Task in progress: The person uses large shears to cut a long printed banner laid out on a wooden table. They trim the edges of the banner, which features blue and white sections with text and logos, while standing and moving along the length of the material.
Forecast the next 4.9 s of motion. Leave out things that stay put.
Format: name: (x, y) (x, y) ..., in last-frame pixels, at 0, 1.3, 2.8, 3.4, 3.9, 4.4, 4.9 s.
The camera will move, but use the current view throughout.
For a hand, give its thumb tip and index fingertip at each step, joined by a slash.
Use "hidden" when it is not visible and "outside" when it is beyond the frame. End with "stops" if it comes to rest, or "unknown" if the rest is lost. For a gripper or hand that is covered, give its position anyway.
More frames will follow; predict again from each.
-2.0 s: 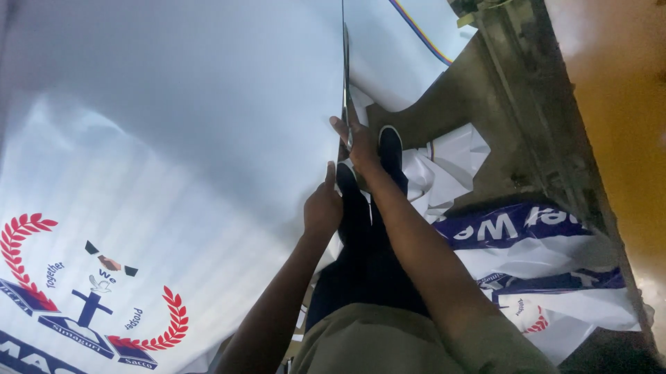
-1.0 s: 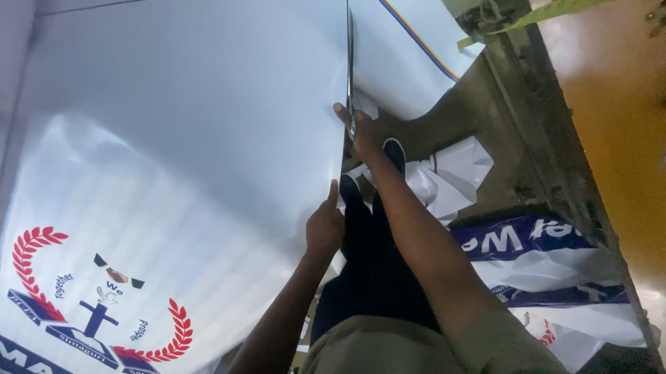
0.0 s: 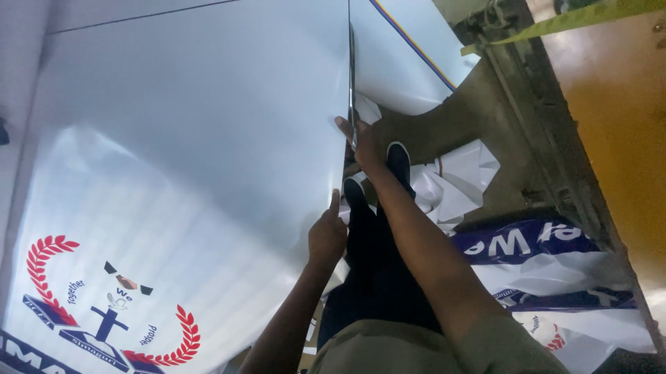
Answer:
large metal shears: (352, 93) (353, 68) (357, 53) (354, 53) (357, 11) (361, 3) outside
white printed banner: (182, 192) (184, 192) (187, 179) (187, 179) (188, 170) (187, 170) (185, 182)
left hand: (340, 224)/(335, 190) (341, 225)/(333, 193) (340, 226)/(332, 195) (344, 227)/(334, 200) (342, 232)/(333, 205) (340, 231)/(334, 205) (337, 239)/(334, 210)
right hand: (330, 113)/(345, 136) (336, 87)/(347, 103) (336, 65)/(352, 77) (338, 66)/(347, 84) (341, 26)/(344, 42) (343, 16)/(346, 32) outside/(368, 4)

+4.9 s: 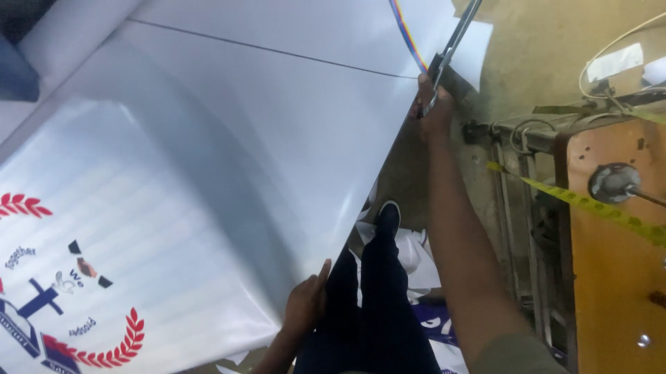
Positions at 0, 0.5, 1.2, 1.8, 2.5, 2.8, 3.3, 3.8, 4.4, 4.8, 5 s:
large metal shears: (446, 57) (404, 129) (442, 120) (434, 112) (480, 58) (513, 4) outside outside outside outside outside
white printed banner: (193, 192) (165, 225) (174, 237) (177, 225) (207, 206) (212, 210) (224, 192) (277, 186) (326, 157) (359, 109) (375, 100)
left hand: (321, 292)/(328, 264) (312, 304)/(319, 270) (322, 299)/(321, 295) (356, 311)/(333, 302) (359, 233)/(363, 242) (345, 227)/(375, 227) (364, 173)/(383, 170) (417, 86)/(420, 85) (419, 91)/(427, 97) (428, 71)/(436, 74) (434, 66)/(443, 71)
right hand: (421, 77)/(421, 100) (387, 135)/(393, 140) (433, 131)/(434, 108) (420, 116)/(417, 115) (491, 81)/(483, 74) (555, 37)/(549, 35) unknown

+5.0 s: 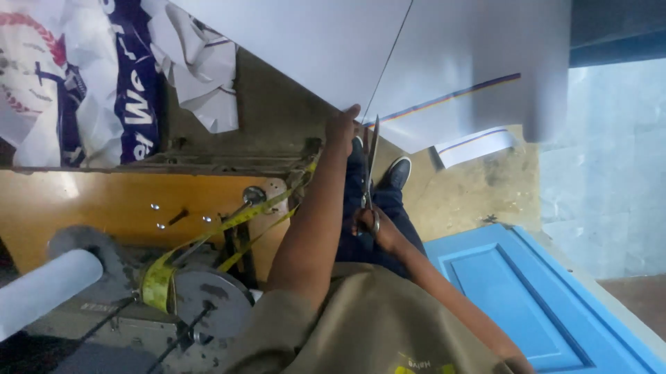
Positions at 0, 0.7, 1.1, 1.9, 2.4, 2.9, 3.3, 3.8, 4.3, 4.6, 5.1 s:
large metal shears: (368, 179) (353, 151) (352, 149) (351, 152) (349, 157) (349, 157) (349, 157) (361, 122) (360, 120) (359, 122) (369, 97)
white printed banner: (349, 52) (355, 74) (352, 78) (351, 79) (348, 79) (350, 78) (347, 76) (342, 69) (339, 68) (336, 64) (329, 46)
left hand: (359, 104)/(355, 112) (358, 109)/(349, 113) (357, 111)/(353, 120) (353, 116)/(348, 123) (355, 116)/(349, 123) (354, 115)/(348, 119) stops
right hand: (357, 207)/(351, 224) (332, 172)/(327, 185) (328, 168)/(323, 171) (330, 176)/(325, 172) (331, 183)/(325, 189) (331, 187)/(328, 191) (327, 181)/(329, 191) (337, 151)/(335, 155) (330, 147)/(331, 161) (330, 150)/(331, 161) (340, 126)/(344, 141)

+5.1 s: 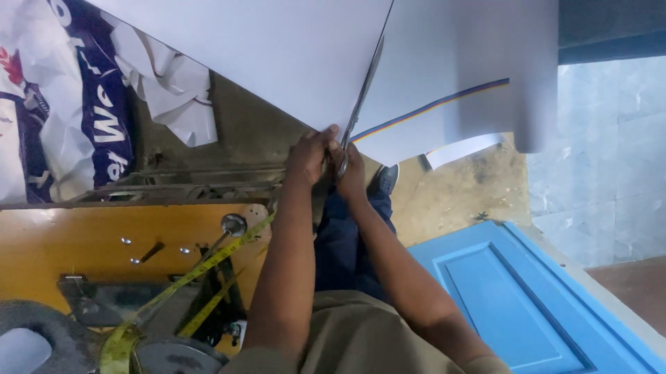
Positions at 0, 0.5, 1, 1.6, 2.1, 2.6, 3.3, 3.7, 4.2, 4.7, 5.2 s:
large metal shears: (358, 109) (359, 106) (360, 98) (365, 83) (366, 75) (378, 38) (377, 43) outside (394, 2) outside outside
white printed banner: (312, 57) (313, 55) (307, 54) (302, 49) (296, 39) outside outside outside outside outside outside
left hand: (339, 123)/(334, 131) (336, 124)/(334, 134) (336, 123)/(335, 127) (334, 123)/(335, 126) (337, 120)/(337, 116) (334, 124)/(331, 138) (335, 95)/(334, 106) (338, 129)/(334, 121) (334, 120)/(327, 121) (341, 116)/(328, 127) (333, 114)/(326, 123)
right hand: (329, 142)/(334, 156) (328, 138)/(334, 152) (331, 127)/(340, 145) (343, 110)/(348, 128) (339, 102)/(346, 123) (350, 67)/(358, 97) (347, 75)/(355, 98) (365, 25)/(369, 54) (365, 33)/(370, 62) (377, 9)/(378, 39) (377, 4)/(380, 35)

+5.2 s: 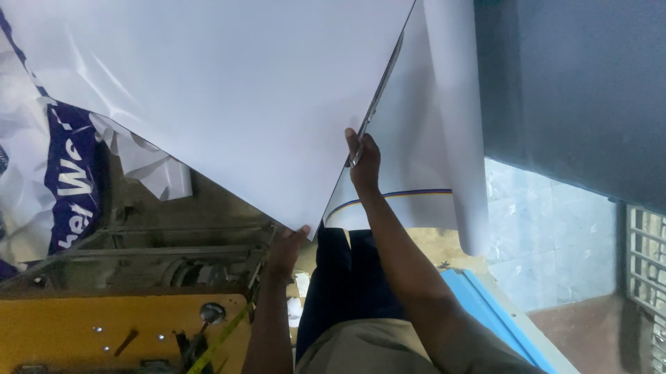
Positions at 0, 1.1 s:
large metal shears: (374, 106) (385, 79)
right hand: (349, 130)/(352, 147) (359, 102)/(362, 122)

